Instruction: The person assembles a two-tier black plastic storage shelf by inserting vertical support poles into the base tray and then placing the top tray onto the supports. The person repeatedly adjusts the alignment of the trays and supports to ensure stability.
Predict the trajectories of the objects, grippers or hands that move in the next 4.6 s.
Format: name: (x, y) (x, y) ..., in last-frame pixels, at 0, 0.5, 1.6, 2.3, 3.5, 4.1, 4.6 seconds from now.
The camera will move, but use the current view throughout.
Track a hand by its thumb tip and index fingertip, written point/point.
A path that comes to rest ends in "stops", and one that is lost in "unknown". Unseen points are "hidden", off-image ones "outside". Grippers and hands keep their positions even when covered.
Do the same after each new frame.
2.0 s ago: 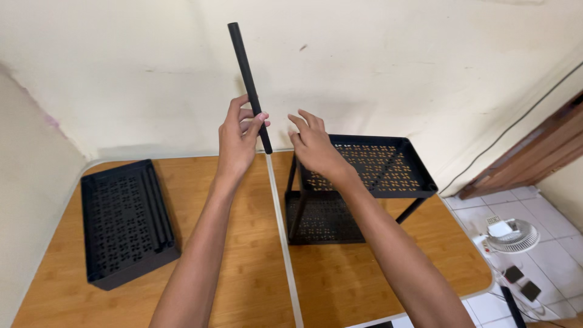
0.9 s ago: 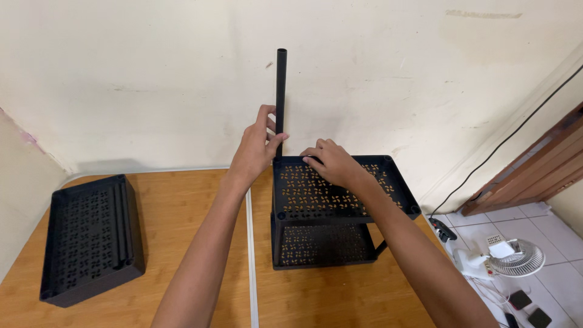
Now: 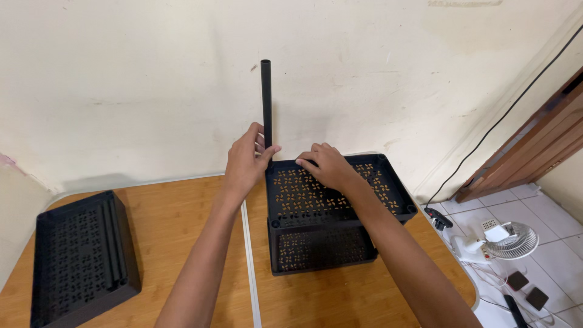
black plastic support pole: (267, 112) (264, 115) (260, 116) (249, 123) stops
two-tier black plastic shelf: (331, 211) (332, 212) (324, 214) (318, 220) stops
left hand: (279, 148)/(267, 138) (271, 156)/(269, 143) (268, 154)/(268, 146) (255, 72)/(256, 90) (236, 63)/(239, 97) (227, 61)/(242, 91) (239, 63)/(236, 95)
right hand: (299, 163)/(300, 161) (299, 163)/(300, 162) (343, 174)/(342, 150) (333, 178)/(333, 154) (294, 171)/(300, 169) stops

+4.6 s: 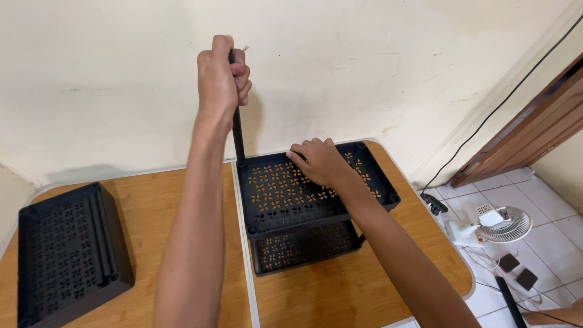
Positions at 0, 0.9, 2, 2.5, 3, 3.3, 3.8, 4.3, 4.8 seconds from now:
black plastic support pole: (235, 109) (230, 108) (229, 122) (262, 142) (262, 140) (264, 138) (293, 148) (390, 161) (413, 133)
two-tier black plastic shelf: (312, 207) (311, 208) (297, 197) (299, 188) (299, 185) (300, 185) (306, 199) (307, 208) (312, 184)
left hand: (225, 39)/(223, 75) (212, 35)/(210, 73) (236, 133)/(236, 118) (272, 160)/(268, 141) (268, 168)/(272, 156) (271, 168)/(269, 152) (290, 179)/(281, 158) (301, 167)/(300, 161) (330, 175)/(319, 156)
right hand: (289, 154)/(295, 158) (289, 155)/(294, 157) (315, 221)/(311, 207) (314, 177)/(322, 160) (315, 179)/(321, 164) (315, 179)/(321, 166) (274, 201)/(286, 203) (353, 204)/(357, 221) (386, 167)/(381, 165)

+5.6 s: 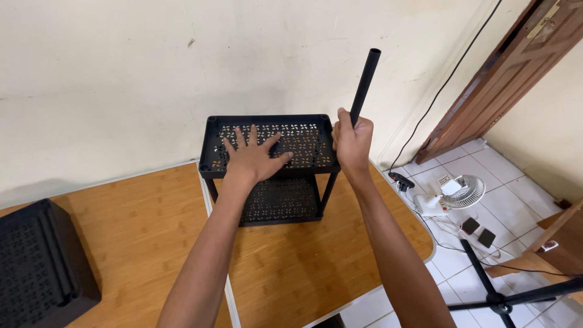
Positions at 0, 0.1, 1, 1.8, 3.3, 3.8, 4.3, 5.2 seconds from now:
right hand: (340, 109)/(345, 137) (337, 111)/(348, 137) (379, 43)/(360, 86) (377, 78)/(353, 79) (374, 46)/(370, 82) (364, 79)/(352, 79) (338, 100)/(348, 123) (334, 118)/(349, 140)

